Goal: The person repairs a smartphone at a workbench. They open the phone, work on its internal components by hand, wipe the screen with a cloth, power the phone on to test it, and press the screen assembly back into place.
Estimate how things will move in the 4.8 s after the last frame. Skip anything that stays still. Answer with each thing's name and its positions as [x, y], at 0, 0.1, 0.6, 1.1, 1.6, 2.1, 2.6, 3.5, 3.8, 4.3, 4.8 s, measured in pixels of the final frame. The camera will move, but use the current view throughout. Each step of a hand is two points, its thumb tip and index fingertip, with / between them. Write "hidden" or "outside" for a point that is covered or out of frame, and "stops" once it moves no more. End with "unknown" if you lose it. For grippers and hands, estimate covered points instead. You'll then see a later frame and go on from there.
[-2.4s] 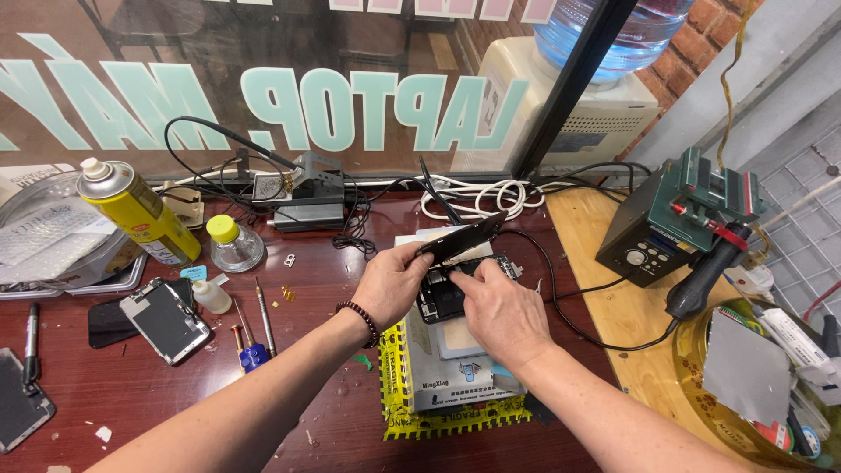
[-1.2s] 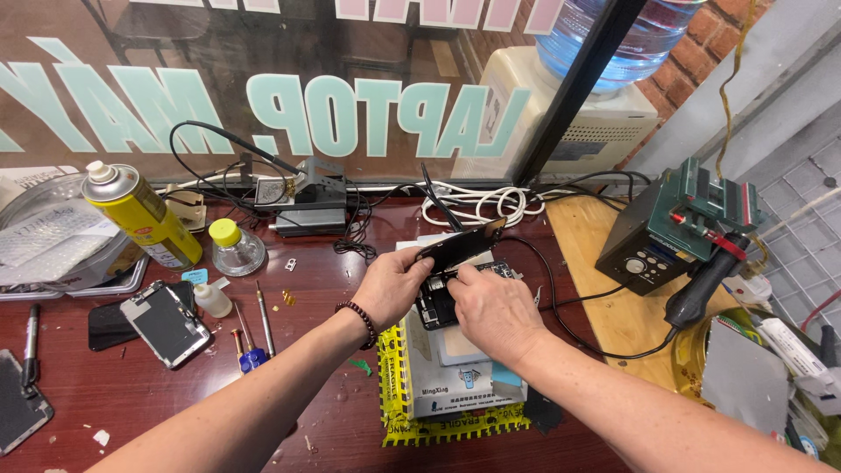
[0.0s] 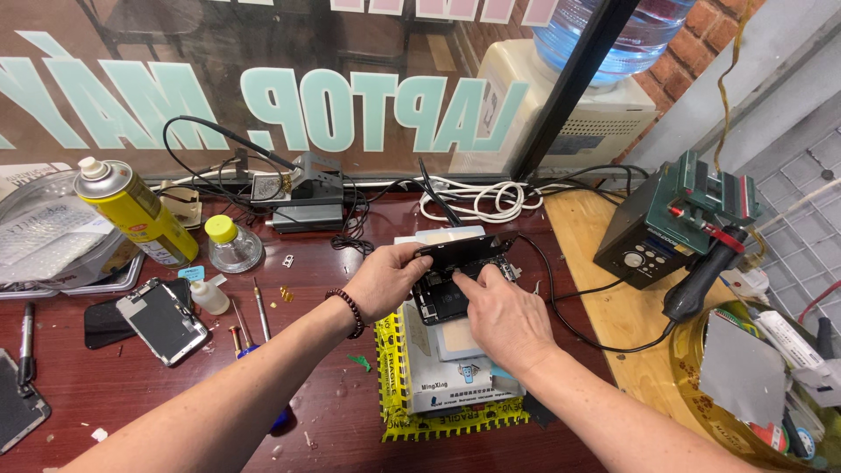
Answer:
left hand: [428, 262]/[436, 260] [429, 261]/[436, 257] [444, 269]/[421, 253] [441, 270]/[417, 255] [442, 271]/[418, 252] [444, 270]/[421, 249] [442, 271]/[419, 254] [442, 269]/[419, 253] [443, 268]/[419, 251] [444, 270]/[419, 251] [444, 275]/[418, 248]
right hand: [474, 298]/[458, 277] [473, 298]/[458, 276] [467, 295]/[456, 276] [477, 288]/[464, 275] [472, 289]/[455, 278] [477, 282]/[462, 272] [469, 293]/[456, 278] [486, 277]/[477, 267] [480, 284]/[467, 274] [469, 292]/[456, 277] [474, 276]/[464, 268]

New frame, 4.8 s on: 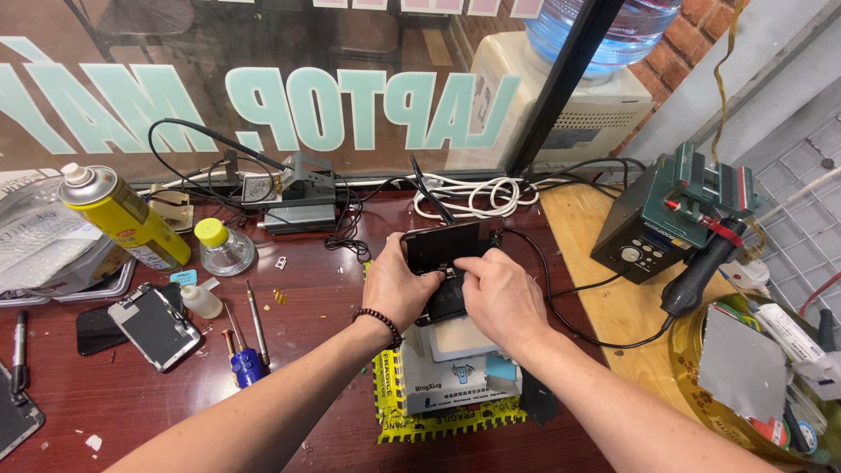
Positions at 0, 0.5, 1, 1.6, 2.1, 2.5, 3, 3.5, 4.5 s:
black smartphone: [447, 272] [450, 274] [449, 272] [452, 273] [455, 279] [453, 278] [455, 280] [456, 282] [437, 253]
left hand: [440, 274]/[413, 247] [438, 273]/[412, 248] [436, 273]/[413, 245] [436, 269]/[417, 251] [432, 246]/[421, 250] [419, 226]/[417, 249] [431, 243]/[426, 260] [433, 320]/[431, 256] [399, 221]/[468, 241]
right hand: [470, 274]/[460, 266] [479, 274]/[468, 266] [466, 291]/[450, 279] [467, 289]/[451, 278] [488, 299]/[483, 287] [459, 290]/[447, 280] [465, 293]/[458, 280] [499, 310]/[488, 314] [470, 246]/[449, 237]

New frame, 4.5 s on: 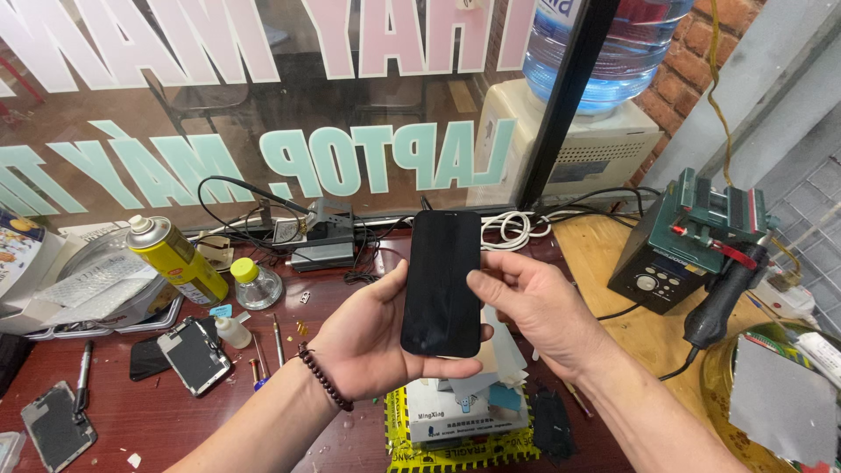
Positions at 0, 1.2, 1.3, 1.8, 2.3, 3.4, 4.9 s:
black smartphone: [442, 284] [439, 299] [437, 299] [437, 301] [436, 299] [441, 297] [444, 295]
left hand: [404, 255]/[469, 272] [415, 255]/[477, 286] [414, 258]/[475, 288] [413, 261]/[470, 290] [415, 260]/[468, 290] [421, 264]/[471, 287] [415, 254]/[478, 286]
right hand: [471, 276]/[454, 269] [488, 260]/[472, 219] [484, 261]/[468, 222] [483, 263]/[470, 223] [475, 260]/[459, 221] [476, 267]/[463, 232] [479, 262]/[460, 232]

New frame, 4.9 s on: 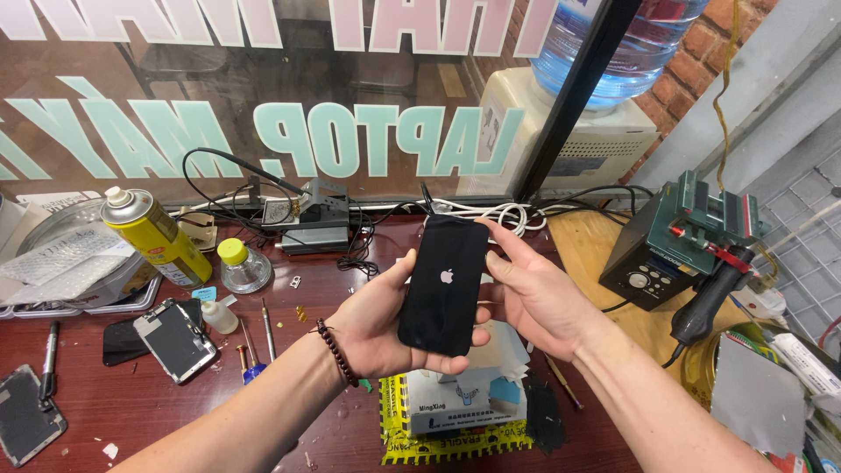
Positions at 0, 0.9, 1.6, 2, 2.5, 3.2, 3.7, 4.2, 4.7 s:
black smartphone: [444, 285] [461, 294] [380, 264] [363, 268] [325, 274] [421, 272] [460, 298] [458, 307] [458, 307]
translucent plastic sheet: hidden [466, 341] [554, 272] [472, 278] [472, 293] [470, 324] [468, 335] stops
left hand: [415, 242]/[480, 278] [452, 335]/[428, 294] [383, 318]/[354, 280] [371, 318]/[344, 293] [347, 311]/[322, 308] [420, 321]/[391, 279] [447, 338]/[436, 282] [346, 259]/[335, 282] [376, 332]/[357, 260]
right hand: [484, 254]/[462, 222] [505, 276]/[494, 278] [584, 260]/[588, 260] [480, 287]/[478, 285] [496, 266]/[482, 265] [485, 319]/[485, 321] [511, 320]/[506, 313] [569, 311]/[566, 315] [522, 319]/[530, 293]

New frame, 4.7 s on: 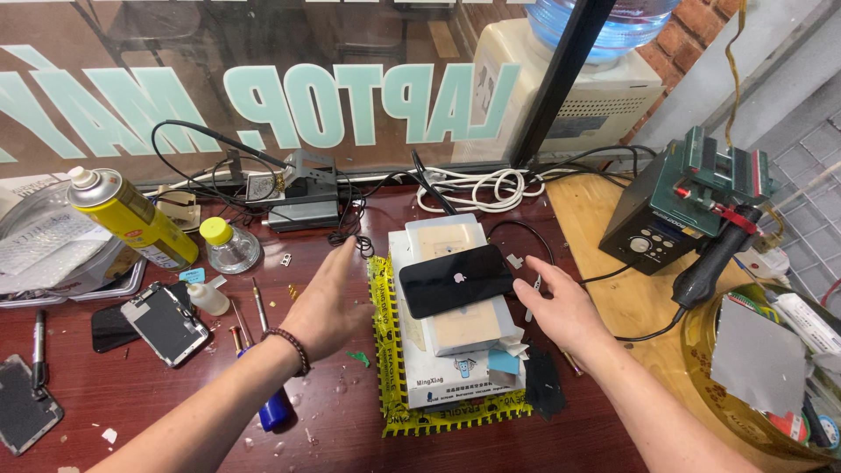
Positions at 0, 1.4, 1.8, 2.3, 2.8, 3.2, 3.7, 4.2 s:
black smartphone: [456, 280] [456, 270] [456, 271] [452, 276] [448, 264] [446, 265] [444, 265] [439, 257]
left hand: [372, 307]/[349, 235] [429, 313]/[435, 242] [428, 311]/[431, 240] [423, 322]/[425, 248] [418, 304]/[423, 231] [416, 304]/[419, 233] [422, 264]/[410, 237] [409, 226]/[416, 239]
right hand: [521, 288]/[529, 261] [511, 284]/[509, 264] [495, 304]/[499, 223] [500, 295]/[470, 223] [491, 284]/[462, 218] [491, 283]/[461, 222] [495, 272]/[490, 208] [499, 280]/[498, 284]

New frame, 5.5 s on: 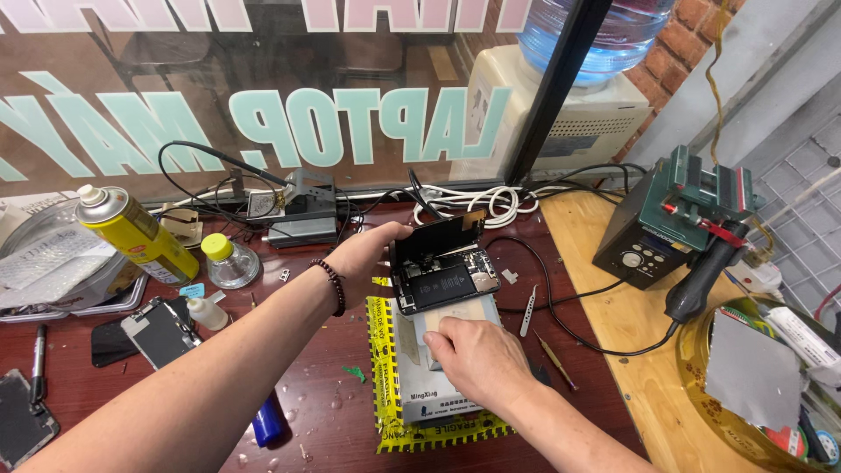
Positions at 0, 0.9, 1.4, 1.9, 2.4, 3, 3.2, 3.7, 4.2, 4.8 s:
left hand: [407, 231]/[419, 246] [405, 226]/[418, 240] [392, 213]/[414, 237] [389, 212]/[414, 239] [390, 214]/[413, 237] [389, 215]/[414, 239] [391, 217]/[414, 239] [412, 305]/[410, 249] [416, 312]/[394, 237] [403, 271]/[405, 273]

